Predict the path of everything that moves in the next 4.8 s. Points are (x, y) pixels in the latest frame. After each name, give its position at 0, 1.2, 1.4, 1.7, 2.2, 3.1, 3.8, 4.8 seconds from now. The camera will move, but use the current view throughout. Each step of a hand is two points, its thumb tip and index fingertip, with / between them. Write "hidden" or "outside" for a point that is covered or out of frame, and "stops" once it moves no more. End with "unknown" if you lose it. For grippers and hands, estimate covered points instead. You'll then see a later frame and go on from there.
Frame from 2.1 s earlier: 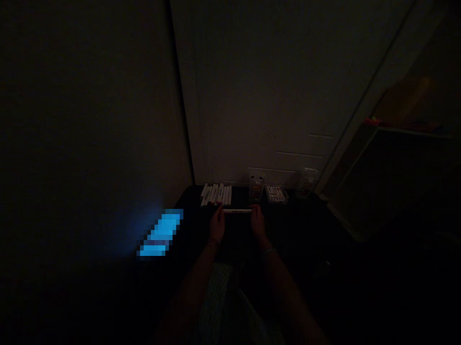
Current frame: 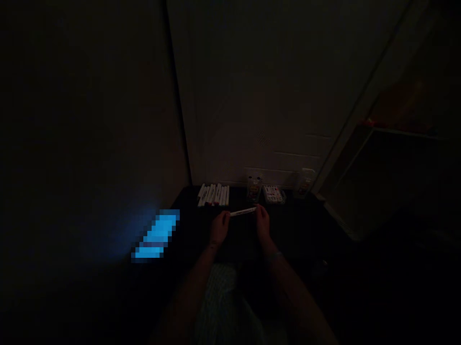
left hand: (230, 215)/(232, 214) (244, 225)/(242, 228) (245, 227)/(242, 227) (246, 229)/(242, 226) (244, 225)/(244, 225) (247, 228)/(243, 230) stops
right hand: (259, 208)/(254, 205) (252, 207)/(244, 206) (254, 206)/(247, 203) (251, 207)/(244, 205) (253, 206)/(244, 207) (249, 206)/(241, 206) stops

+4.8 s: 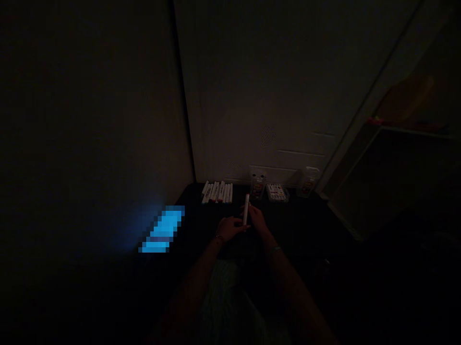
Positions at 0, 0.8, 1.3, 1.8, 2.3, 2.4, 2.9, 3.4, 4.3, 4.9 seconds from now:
white marker pen: (246, 210) (245, 211) (245, 213) (244, 212) (245, 213) (245, 213) (245, 211) (242, 207) (237, 207) (237, 207)
left hand: (250, 226)/(246, 228) (250, 226)/(246, 226) (248, 224)/(245, 225) (246, 223)/(246, 217) (248, 224)/(246, 225) (248, 224)/(246, 224) (247, 223)/(246, 224) (230, 209)/(230, 208) (222, 206)/(222, 200) (221, 207)/(222, 204)
right hand: (251, 205)/(243, 208) (248, 206)/(242, 209) (248, 207)/(245, 210) (247, 208)/(242, 207) (246, 208)/(244, 208) (247, 208)/(244, 208) (246, 209)/(243, 205) (257, 206)/(253, 205) (255, 207)/(252, 207) (255, 207)/(250, 209)

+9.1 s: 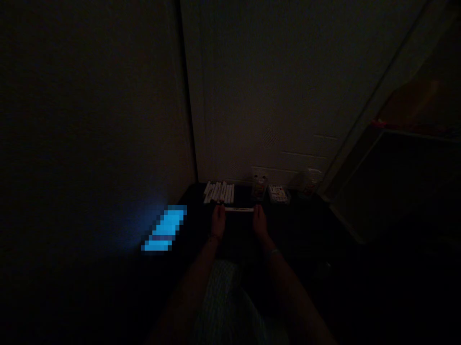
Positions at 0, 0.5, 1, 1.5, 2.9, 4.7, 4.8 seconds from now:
right hand: (257, 208)/(252, 211) (253, 209)/(250, 213) (251, 209)/(249, 213) (248, 210)/(246, 216) (251, 209)/(247, 212) stops

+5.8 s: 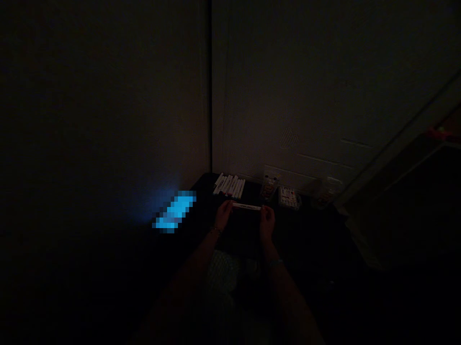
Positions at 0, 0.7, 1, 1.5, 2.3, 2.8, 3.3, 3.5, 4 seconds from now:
white marker pen: (247, 206) (250, 207) (254, 208) (245, 213) (240, 216) (239, 213) (241, 213) (240, 213) (258, 215)
left hand: (233, 203)/(236, 204) (235, 205)/(238, 201) (243, 210)/(246, 208) (242, 214)/(246, 209) (242, 215)/(245, 209) (242, 214)/(246, 206) (242, 212)/(246, 209) (242, 213)/(246, 208) (248, 217)/(249, 213)
right hand: (264, 210)/(263, 208) (268, 211)/(267, 205) (268, 210)/(266, 204) (249, 217)/(250, 214) (239, 219)/(239, 213) (239, 219)/(240, 213) (240, 217)/(240, 213) (242, 216)/(242, 212) (272, 215)/(278, 212)

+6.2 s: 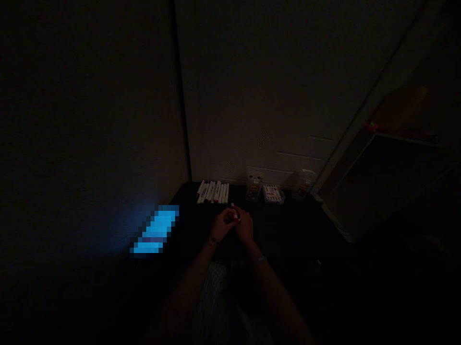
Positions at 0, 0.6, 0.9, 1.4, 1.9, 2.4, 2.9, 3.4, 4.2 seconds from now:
left hand: (238, 220)/(236, 215) (238, 220)/(238, 213) (237, 221)/(239, 213) (239, 221)/(238, 215) (239, 221)/(238, 214) (221, 207)/(224, 209) (220, 207)/(219, 206) (218, 207)/(219, 203) (218, 207)/(222, 209)
right hand: (236, 218)/(234, 209) (238, 218)/(237, 209) (239, 219)/(237, 208) (238, 219)/(238, 207) (238, 218)/(237, 207) (242, 214)/(242, 207) (246, 211)/(244, 205) (248, 210)/(246, 210) (249, 210)/(247, 208)

